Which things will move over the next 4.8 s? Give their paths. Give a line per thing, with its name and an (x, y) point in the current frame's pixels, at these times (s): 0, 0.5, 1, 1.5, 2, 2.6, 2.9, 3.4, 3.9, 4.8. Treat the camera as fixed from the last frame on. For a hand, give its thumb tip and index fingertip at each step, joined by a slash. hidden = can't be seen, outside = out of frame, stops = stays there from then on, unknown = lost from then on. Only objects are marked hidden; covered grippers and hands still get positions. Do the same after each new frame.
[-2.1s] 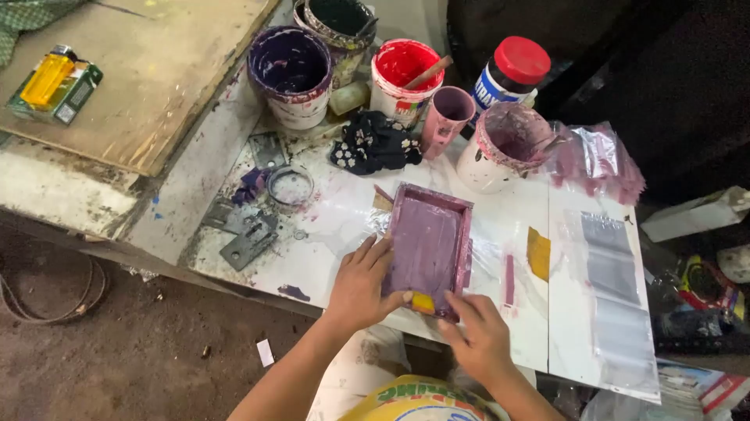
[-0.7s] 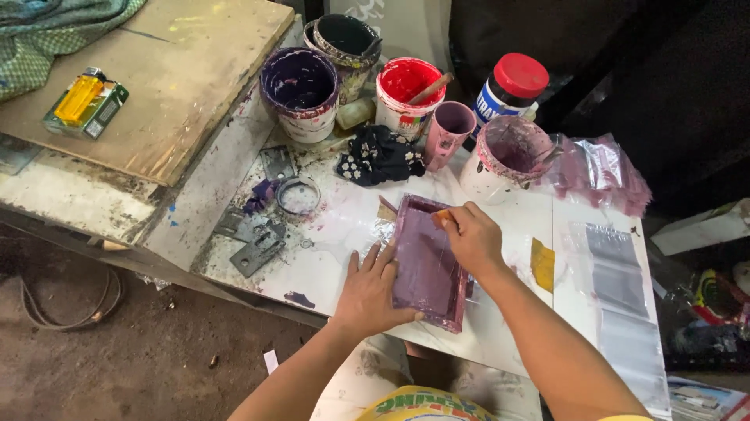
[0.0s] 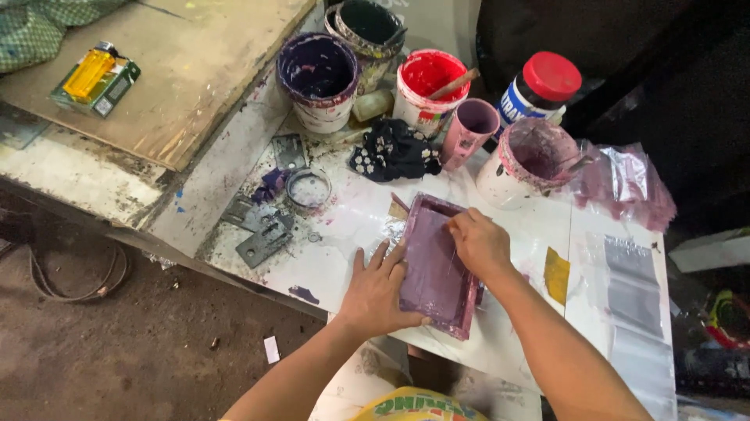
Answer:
small yellow-orange squeegee: (452, 225) (438, 240) (432, 228) (429, 211) (419, 275) (435, 310) (449, 308) (447, 220) (433, 222) (457, 254)
right hand: (449, 229)/(453, 227) (437, 246)/(436, 243) (437, 229)/(439, 228) (433, 215)/(435, 218) (425, 280)/(424, 283) (441, 308)/(449, 314) (457, 309)/(463, 312) (444, 222)/(444, 219) (431, 224)/(433, 224) (456, 260)/(460, 262)

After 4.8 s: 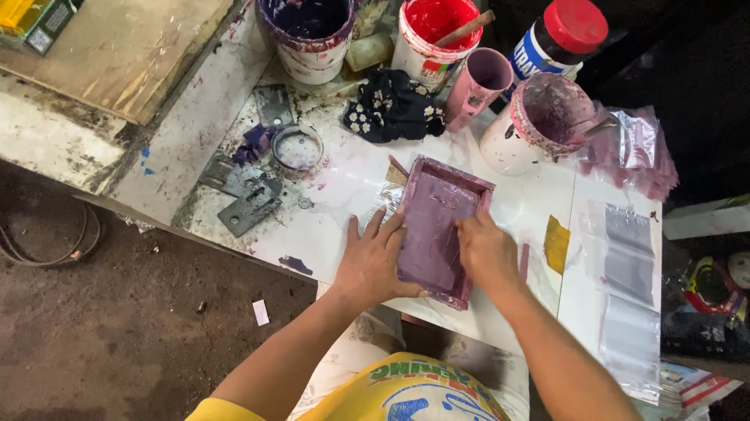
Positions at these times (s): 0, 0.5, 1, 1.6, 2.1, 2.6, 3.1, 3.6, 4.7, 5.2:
small yellow-orange squeegee: (461, 226) (464, 228) (459, 184) (437, 249) (447, 186) (443, 223) (432, 215) (467, 198) (441, 224) (436, 255)
right hand: (459, 231)/(462, 234) (455, 234)/(460, 230) (460, 189)/(458, 185) (440, 251)/(438, 250) (449, 191)/(447, 189) (448, 228)/(446, 222) (436, 219)/(433, 224) (466, 206)/(469, 202) (444, 225)/(444, 229) (446, 259)/(439, 263)

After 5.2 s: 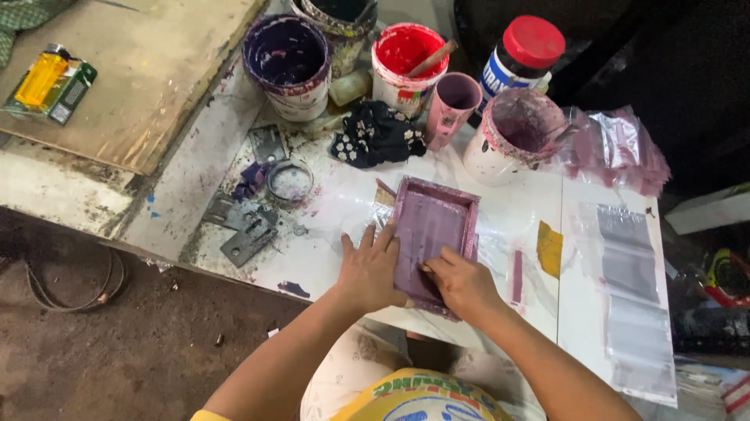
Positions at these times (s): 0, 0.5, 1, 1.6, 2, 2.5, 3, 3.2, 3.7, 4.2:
small yellow-orange squeegee: (427, 268) (427, 266) (438, 210) (432, 237) (414, 231) (444, 228) (426, 248) (425, 286) (450, 218) (428, 252)
right hand: (435, 271)/(431, 275) (432, 262)/(430, 268) (438, 215)/(438, 214) (435, 246)/(433, 242) (420, 234)/(416, 237) (451, 237)/(447, 229) (432, 253)/(430, 256) (424, 286)/(426, 286) (450, 224)/(452, 220) (426, 253)/(429, 253)

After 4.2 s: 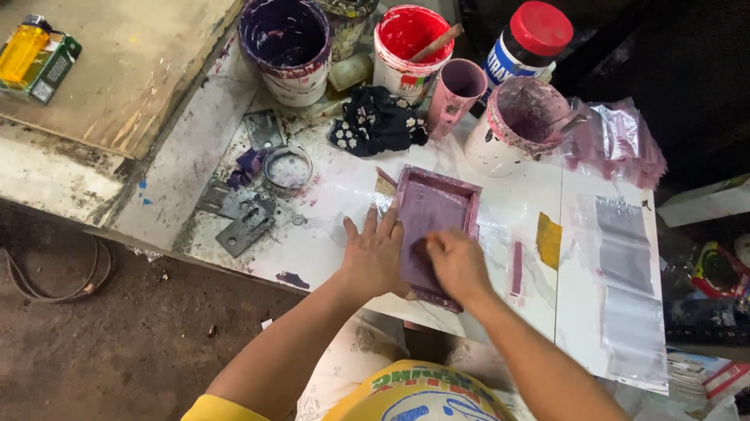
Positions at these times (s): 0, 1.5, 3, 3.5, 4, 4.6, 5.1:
small yellow-orange squeegee: (429, 243) (436, 202) (443, 193) (425, 260) (457, 198) (420, 202) (447, 210)
right hand: (427, 244)/(429, 244) (436, 206)/(438, 207) (444, 200)/(442, 194) (433, 258)/(430, 264) (457, 198)/(459, 203) (424, 203)/(425, 206) (451, 219)/(446, 216)

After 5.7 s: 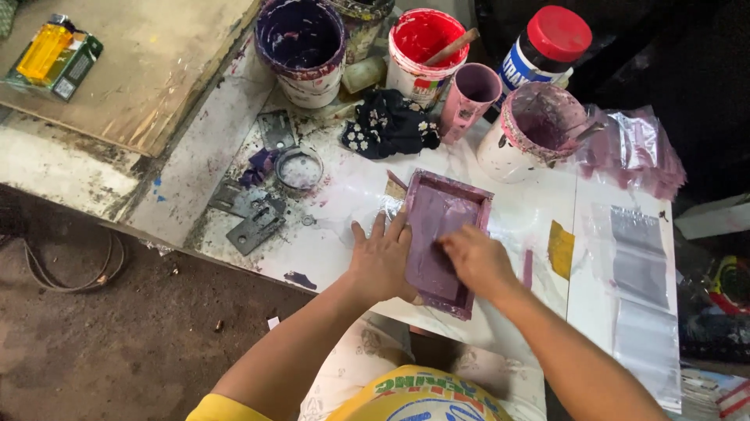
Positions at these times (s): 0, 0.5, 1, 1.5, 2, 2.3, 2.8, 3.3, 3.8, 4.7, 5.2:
small yellow-orange squeegee: (443, 241) (439, 226) (462, 215) (451, 212) (447, 195) (447, 193) (466, 192) (466, 206) (472, 194) (466, 212) (462, 206)
right hand: (444, 246)/(443, 245) (443, 229)/(444, 232) (460, 223)/(460, 219) (450, 214)/(451, 214) (448, 202)/(446, 198) (449, 196)/(448, 194) (474, 200)/(473, 194) (469, 214)/(469, 217) (477, 202)/(479, 198) (468, 219)/(470, 221) (464, 215)/(469, 213)

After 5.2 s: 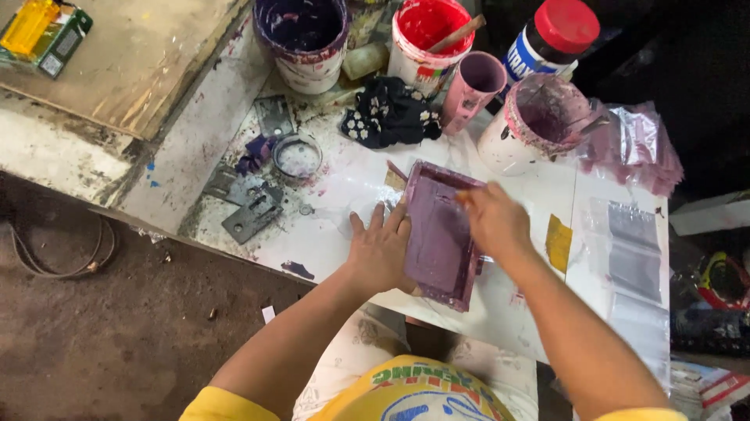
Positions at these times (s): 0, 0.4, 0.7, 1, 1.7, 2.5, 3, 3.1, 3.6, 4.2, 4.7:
small yellow-orange squeegee: (463, 198) (454, 188) (435, 252) (454, 203) (432, 268) (429, 265) (449, 184) (448, 192) (446, 221) (427, 270) (453, 186)
right hand: (464, 207)/(469, 204) (458, 195)/(459, 194) (441, 261)/(441, 260) (457, 211)/(461, 203) (440, 276)/(438, 277) (442, 275)/(444, 278) (452, 191)/(455, 188) (449, 197)/(451, 197) (451, 229)/(446, 223) (435, 275)/(439, 279) (452, 192)/(452, 189)

